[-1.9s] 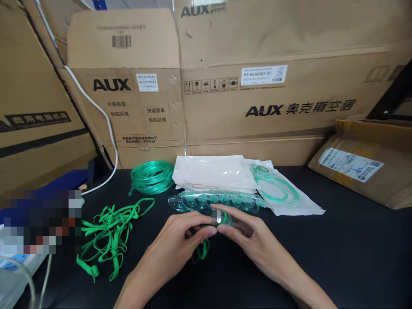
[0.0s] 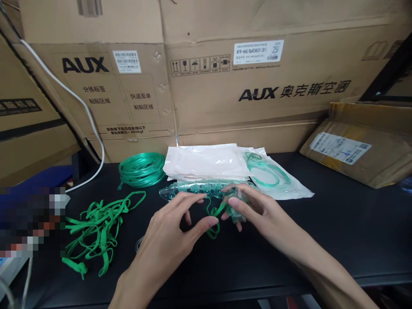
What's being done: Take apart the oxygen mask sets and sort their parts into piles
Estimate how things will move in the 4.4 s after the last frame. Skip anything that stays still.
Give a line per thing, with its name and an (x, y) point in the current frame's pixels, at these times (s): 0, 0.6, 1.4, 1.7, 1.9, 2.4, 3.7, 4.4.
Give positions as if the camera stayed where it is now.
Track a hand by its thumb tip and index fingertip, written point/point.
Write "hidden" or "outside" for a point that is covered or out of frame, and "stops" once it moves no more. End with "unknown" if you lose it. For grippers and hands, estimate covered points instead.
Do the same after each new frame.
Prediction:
clear green oxygen mask: (234, 206) (234, 211) (234, 217) (236, 217) (241, 220) (236, 220) (218, 211) (219, 217)
green elastic strap: (214, 218) (206, 217) (200, 222) (204, 228) (140, 213) hidden hidden hidden
metal nose clip: (238, 194) (235, 199) (232, 209) (235, 209) (239, 210) (231, 215) (212, 206) (214, 210)
left hand: (212, 216)/(207, 202) (205, 217)/(206, 223) (201, 223)/(197, 211) (195, 222)/(201, 222) (147, 206)/(151, 203) (159, 207)/(160, 206) (210, 202)/(219, 202) (213, 211)/(220, 208)
right hand: (227, 198)/(220, 195) (227, 208)/(226, 213) (222, 219)/(225, 224) (224, 219)/(225, 222) (229, 220)/(228, 223) (223, 226)/(219, 207) (218, 207)/(212, 195) (218, 210)/(209, 201)

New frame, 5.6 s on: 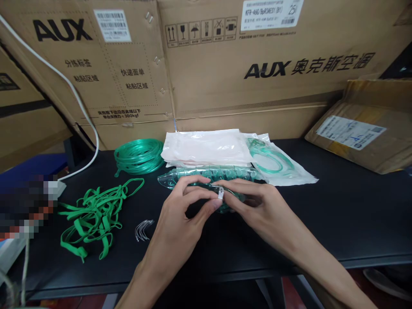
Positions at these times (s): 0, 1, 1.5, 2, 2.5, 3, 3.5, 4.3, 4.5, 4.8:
clear green oxygen mask: (222, 198) (220, 210) (222, 211) (214, 239) (216, 236) (216, 238) (215, 239) (280, 195) (293, 185) (275, 175)
metal nose clip: (221, 193) (208, 207) (207, 209) (167, 229) (152, 227) (150, 226) hidden hidden hidden hidden
left hand: (216, 198)/(220, 199) (210, 216)/(216, 195) (210, 218)/(218, 197) (167, 229)/(168, 227) (156, 237)/(162, 219) (141, 235)/(147, 230) (159, 232)/(162, 237) (188, 249)/(187, 251) (193, 249)/(192, 253) (217, 237)/(228, 226)
right hand: (220, 192)/(207, 186) (220, 215)/(214, 201) (220, 214)/(212, 199) (219, 243)/(212, 221) (221, 240)/(214, 219) (223, 241)/(214, 222) (222, 243)/(213, 222) (281, 197)/(279, 190) (292, 188)/(288, 179) (274, 176)/(269, 168)

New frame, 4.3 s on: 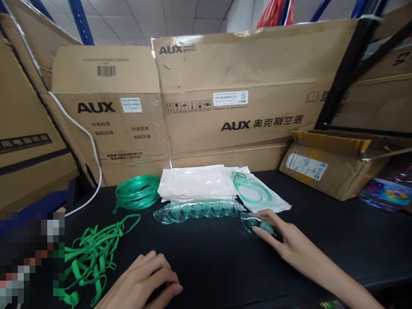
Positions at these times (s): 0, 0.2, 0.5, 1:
clear green oxygen mask: (255, 224) (265, 214) (250, 206) (239, 205)
left hand: (177, 285)/(177, 288) (182, 285)/(182, 291) (204, 269)/(213, 257) (213, 220)/(224, 204)
right hand: (255, 225)/(255, 220) (263, 217)/(261, 209) (248, 207)/(246, 200) (239, 210)/(233, 199)

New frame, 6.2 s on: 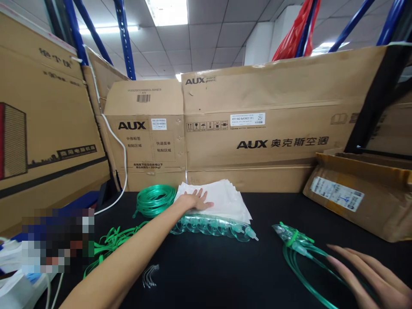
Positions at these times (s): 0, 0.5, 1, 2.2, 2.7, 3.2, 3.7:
clear green oxygen mask: (291, 237) (290, 240) (286, 270) (215, 280) (214, 278) (216, 288) (188, 263)
coiled green oxygen tube: (315, 275) (312, 276) outside (233, 272) (232, 281) (230, 292) (228, 304)
green elastic strap: (294, 236) (292, 234) (286, 263) hidden hidden hidden hidden
left hand: (208, 205)/(208, 198) (226, 205)/(226, 197) (284, 292)/(288, 263) (216, 295)/(208, 280) (219, 294)/(206, 278) (215, 306)/(206, 279) (191, 263)/(197, 247)

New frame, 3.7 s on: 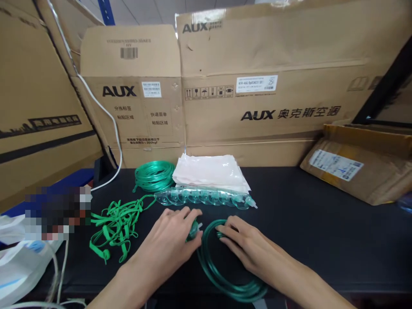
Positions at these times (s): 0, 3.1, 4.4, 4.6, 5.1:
clear green oxygen mask: (192, 229) (198, 219) (219, 219) (223, 225) (235, 210)
coiled green oxygen tube: (232, 260) (157, 168) stops
green elastic strap: hidden (200, 214) (214, 219) (215, 222) (227, 221)
left hand: (196, 229)/(202, 216) (149, 168)/(147, 163) (208, 205)/(207, 229) (207, 205)/(205, 232) (219, 222)/(226, 231)

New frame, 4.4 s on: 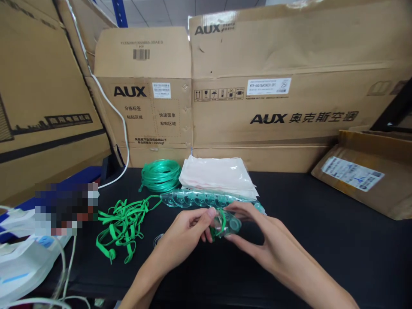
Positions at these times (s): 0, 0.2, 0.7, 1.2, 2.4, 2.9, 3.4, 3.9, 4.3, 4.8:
clear green oxygen mask: (225, 224) (229, 230) (242, 215) (240, 227) (246, 232) (254, 226) (243, 230) (263, 218) (264, 220) (257, 224)
green elastic strap: (220, 223) (221, 226) (233, 227) (240, 245) (219, 254) (215, 245) (218, 251) (208, 248) (226, 250) (134, 213)
left hand: (216, 209)/(215, 234) (216, 210)/(212, 237) (228, 229)/(234, 238) (231, 236)/(233, 249) (232, 235)/(234, 223) (218, 226)/(219, 233) (224, 231)/(228, 235) (217, 258)/(218, 237) (217, 246)/(222, 247) (134, 206)/(134, 200)
right hand: (229, 236)/(223, 210) (233, 241)/(221, 215) (240, 210)/(231, 202) (229, 226)/(236, 235) (236, 232)/(242, 238) (246, 223)/(250, 232) (234, 232)/(240, 238) (253, 214)/(260, 220) (250, 220)/(255, 223) (247, 228)/(248, 226)

